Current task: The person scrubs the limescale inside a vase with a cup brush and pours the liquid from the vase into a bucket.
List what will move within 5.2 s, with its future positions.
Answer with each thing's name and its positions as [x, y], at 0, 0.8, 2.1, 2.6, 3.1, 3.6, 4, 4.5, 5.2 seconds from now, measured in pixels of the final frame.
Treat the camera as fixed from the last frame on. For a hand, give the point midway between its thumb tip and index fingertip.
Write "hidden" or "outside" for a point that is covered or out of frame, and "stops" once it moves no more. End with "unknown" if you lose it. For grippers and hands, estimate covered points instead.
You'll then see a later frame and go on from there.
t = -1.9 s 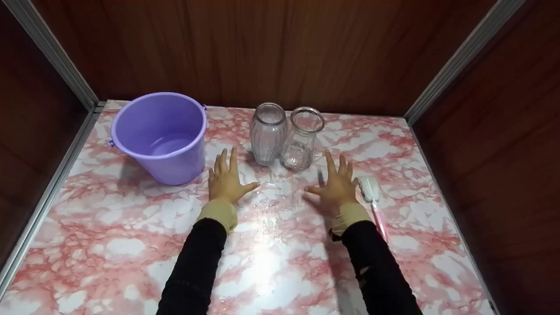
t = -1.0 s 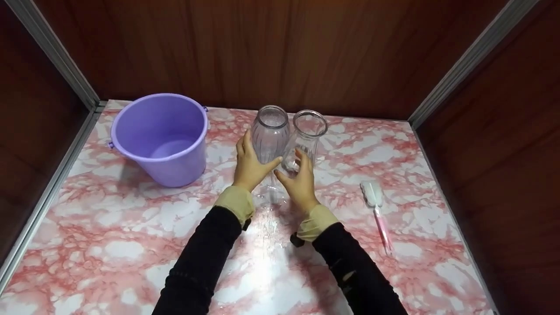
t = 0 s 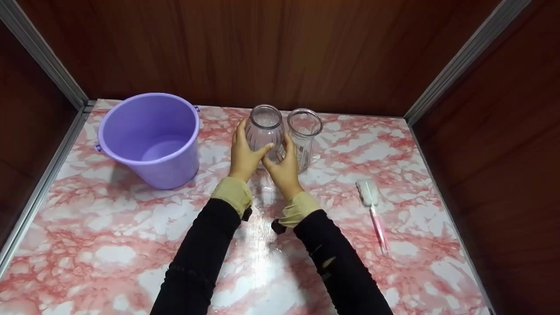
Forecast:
ribbed tinted glass vase: [265, 136] [262, 144] [257, 158] [255, 160] [255, 162] [255, 164] [253, 168] stops
left hand: [264, 129] [262, 138] [259, 146] [259, 146] [257, 148] [257, 149] [256, 154] [257, 158] [257, 159]
right hand: [278, 141] [277, 144] [268, 158] [264, 161] [263, 162] [263, 163] [263, 167] [264, 173] [265, 173]

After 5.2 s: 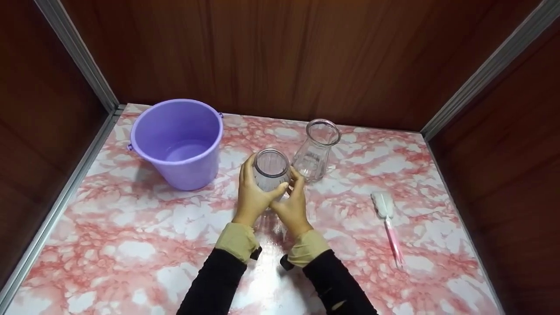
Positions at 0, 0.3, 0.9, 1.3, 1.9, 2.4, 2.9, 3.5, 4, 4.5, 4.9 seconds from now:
sponge cup brush with pink handle: [388, 224] [388, 224] [388, 224] [388, 224] [390, 224] [388, 225] [387, 225] [389, 220] [391, 210] [388, 199] [379, 200]
right hand: [283, 179] [282, 180] [303, 185] [343, 193] [394, 213] [396, 226] [396, 231] [397, 223] [404, 209] [401, 194] [407, 179]

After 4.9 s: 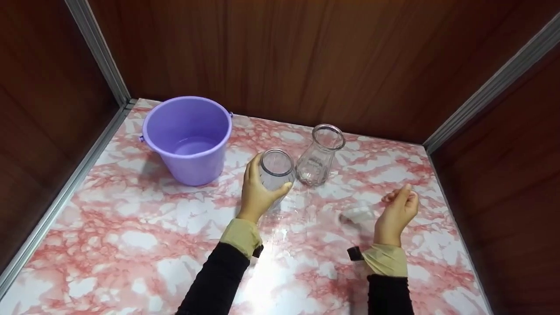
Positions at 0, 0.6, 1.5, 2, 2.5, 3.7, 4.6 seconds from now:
sponge cup brush with pink handle: [380, 205] [356, 190] [344, 152] [316, 144] [298, 152] [282, 166] [273, 167]
right hand: [408, 187] [402, 172] [401, 138] [362, 125] [325, 131] [292, 147] [270, 155]

